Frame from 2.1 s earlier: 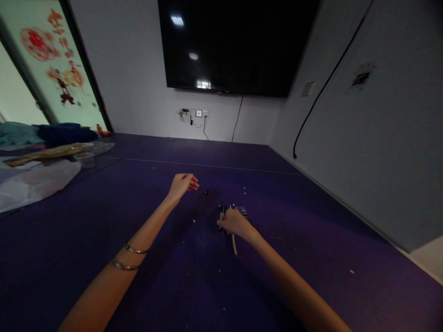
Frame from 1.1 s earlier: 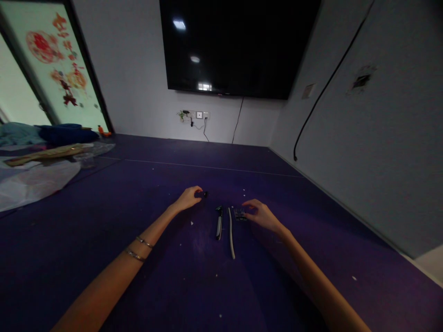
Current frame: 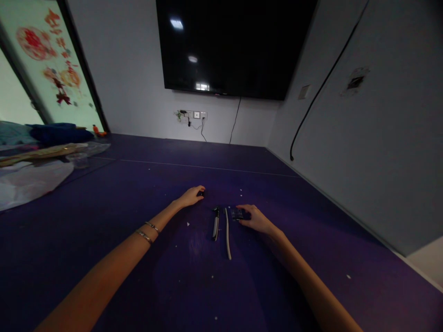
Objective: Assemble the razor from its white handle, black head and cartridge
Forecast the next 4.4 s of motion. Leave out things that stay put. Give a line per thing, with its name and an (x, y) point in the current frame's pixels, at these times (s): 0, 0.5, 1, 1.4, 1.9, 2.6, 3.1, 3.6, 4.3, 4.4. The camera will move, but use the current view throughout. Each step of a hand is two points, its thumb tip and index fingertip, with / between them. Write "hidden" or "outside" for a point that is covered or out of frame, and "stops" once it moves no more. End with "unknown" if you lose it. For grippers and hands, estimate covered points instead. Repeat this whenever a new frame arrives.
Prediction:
small black razor cartridge: (201, 194) (214, 192) (232, 198) (234, 200) (235, 199) (234, 201) (234, 202) (235, 203) (238, 210) (238, 211)
left hand: (203, 197)/(206, 191) (216, 197)/(218, 186) (231, 205)/(237, 191) (233, 207)/(239, 194) (230, 205)/(238, 195) (229, 205)/(234, 199) (227, 204)/(233, 196) (228, 206)/(232, 196) (235, 220)/(239, 210) (235, 220)/(239, 210)
right hand: (241, 221)/(236, 208) (243, 205)/(240, 197) (235, 203)/(233, 197) (235, 201)/(234, 199) (237, 202)/(235, 198) (237, 204)/(234, 200) (239, 205)/(236, 201) (241, 206)/(237, 204) (243, 214)/(239, 213) (243, 215)/(238, 214)

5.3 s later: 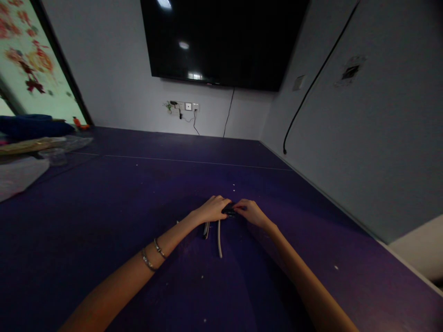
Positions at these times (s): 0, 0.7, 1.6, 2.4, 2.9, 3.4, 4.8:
razor with white and black handle: (206, 228) (206, 228) (206, 228) (206, 228) (206, 228) (206, 228) (218, 204)
left hand: (227, 214)/(232, 206) (227, 215)/(232, 207) (227, 215)/(232, 206) (213, 199)/(216, 191) (211, 197)/(214, 190) (209, 194)/(211, 190) (217, 212)/(212, 213)
right hand: (235, 209)/(231, 210) (234, 209)/(229, 209) (234, 209)/(229, 209) (232, 211)/(230, 204) (231, 213)/(230, 205) (232, 211)/(230, 204) (219, 204)/(221, 202)

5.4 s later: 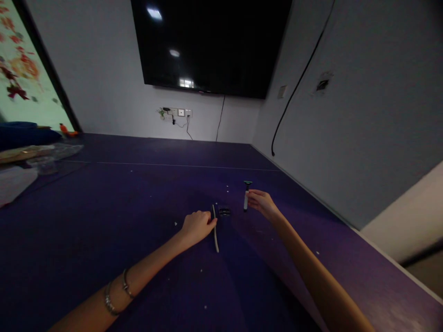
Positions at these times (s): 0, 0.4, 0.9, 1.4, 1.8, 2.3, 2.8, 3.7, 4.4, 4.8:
razor with white and black handle: (246, 196) (276, 216) (278, 218) (281, 220) stops
long curved white handle: (215, 229) (215, 228) (215, 227) (227, 224) (238, 227) (292, 210) (292, 222) (289, 222) (294, 226) (294, 226)
clear cartridge tray: (225, 212) (225, 212) (225, 212) (225, 212) (225, 212) (225, 212) (223, 212) (222, 211) (236, 217) (251, 227)
left hand: (215, 219)/(209, 224) (219, 225)/(211, 229) (217, 226)/(212, 229) (226, 223)/(221, 226) (237, 228)/(231, 230) (223, 215)/(221, 218) (221, 218)/(224, 208) (221, 216)/(222, 204) (233, 223)/(235, 208) (246, 237)/(248, 218)
right hand: (247, 194)/(247, 192) (273, 212)/(274, 214) (277, 216)/(278, 219) (245, 212)/(244, 209) (236, 215)/(236, 212) (287, 201)/(284, 200) (284, 213)/(283, 216) (283, 214)/(281, 216) (263, 221)/(258, 205) (254, 240)/(246, 221)

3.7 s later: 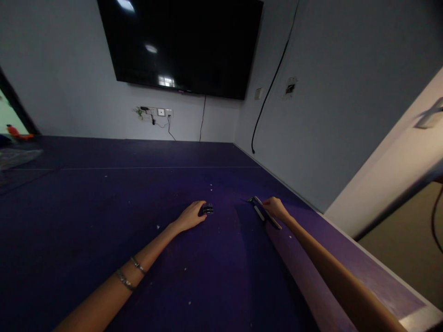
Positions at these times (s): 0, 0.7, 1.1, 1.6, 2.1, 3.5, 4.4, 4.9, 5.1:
clear cartridge tray: (206, 209) (220, 214) (233, 222) (267, 199) (276, 207) stops
left hand: (206, 215)/(207, 203) (217, 220)/(219, 205) (229, 231)/(230, 213) (223, 223)/(223, 209) (219, 223)/(221, 212) (213, 223)/(215, 213) (179, 210)/(176, 203) stops
right hand: (263, 207)/(262, 209) (245, 214)/(240, 200) (236, 233)/(229, 216) (270, 206)/(263, 193) (281, 211)/(271, 199) (276, 210)/(268, 196) (216, 211)/(218, 202) stops

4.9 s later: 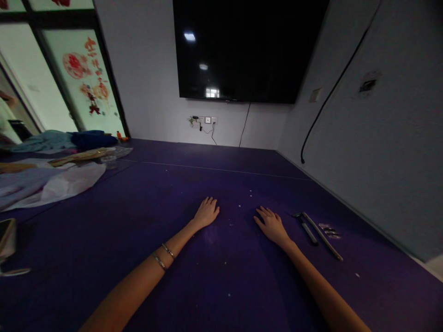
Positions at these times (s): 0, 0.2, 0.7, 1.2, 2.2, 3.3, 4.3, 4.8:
razor with white and black handle: (307, 230) (307, 230) (307, 230) (307, 230) (306, 227) (256, 201) (226, 217) (227, 216)
left hand: (219, 207)/(217, 201) (217, 209)/(216, 202) (218, 209)/(217, 203) (218, 209)/(217, 203) (217, 208)/(216, 202) (254, 200)/(252, 212) (228, 210)/(225, 210) (231, 210)/(224, 212)
right hand: (255, 218)/(256, 210) (255, 218)/(256, 210) (256, 218)/(256, 211) (256, 218)/(256, 211) (310, 234)/(309, 237) (259, 210)/(255, 210) (280, 232)/(275, 232) (311, 240)/(307, 242)

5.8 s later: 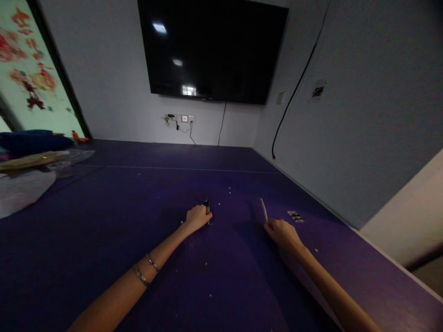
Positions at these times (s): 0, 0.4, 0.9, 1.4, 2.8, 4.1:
long curved white handle: (267, 219) (225, 218) (222, 217) stops
clear cartridge tray: (296, 217) (296, 217) (296, 217) (296, 217) (299, 218) (232, 208)
right hand: (266, 223)/(270, 231) (226, 221)/(229, 226) (222, 220)/(226, 224) (222, 218)/(229, 223) (295, 218)/(295, 210) (228, 214)/(230, 200)

